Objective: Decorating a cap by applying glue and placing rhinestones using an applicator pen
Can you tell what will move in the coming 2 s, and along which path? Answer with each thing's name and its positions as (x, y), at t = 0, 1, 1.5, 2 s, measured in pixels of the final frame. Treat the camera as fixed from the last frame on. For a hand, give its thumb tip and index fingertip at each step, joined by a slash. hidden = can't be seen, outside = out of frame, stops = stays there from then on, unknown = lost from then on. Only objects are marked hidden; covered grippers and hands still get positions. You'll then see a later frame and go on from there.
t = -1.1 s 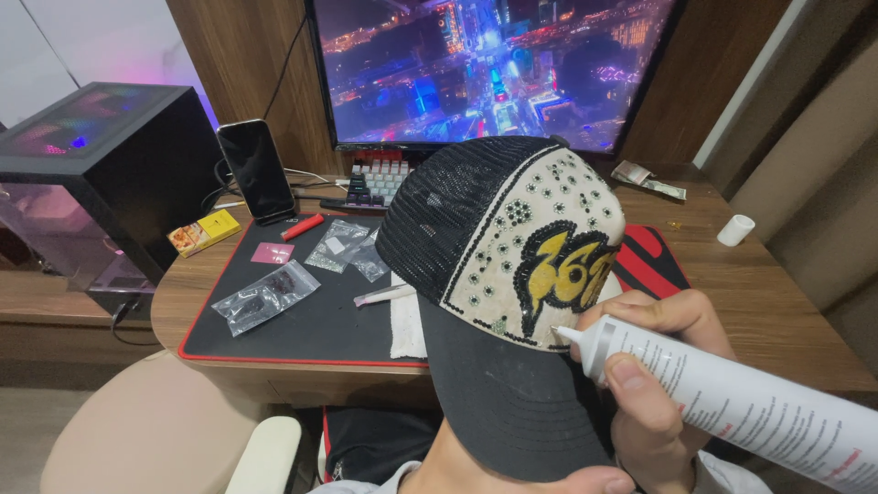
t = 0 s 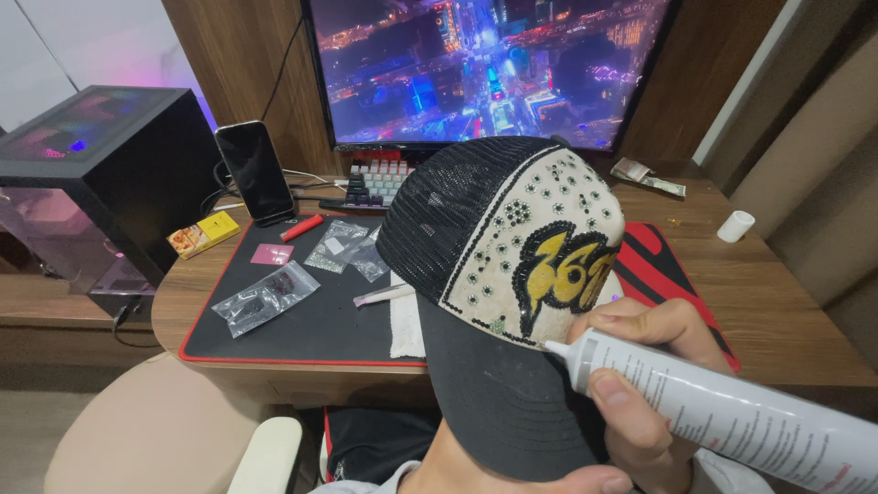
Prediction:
black and white trucker cap: (505, 295) (504, 293) (501, 295) (474, 254)
white glue tube: (727, 416) (723, 418) (739, 401) (800, 280)
left hand: (626, 471)/(611, 329) (543, 371)/(578, 315) (616, 482)/(588, 306) (518, 365)/(491, 278)
right hand: (604, 383)/(608, 337) (601, 381)/(607, 338) (635, 364)/(643, 323) (721, 236)/(748, 213)

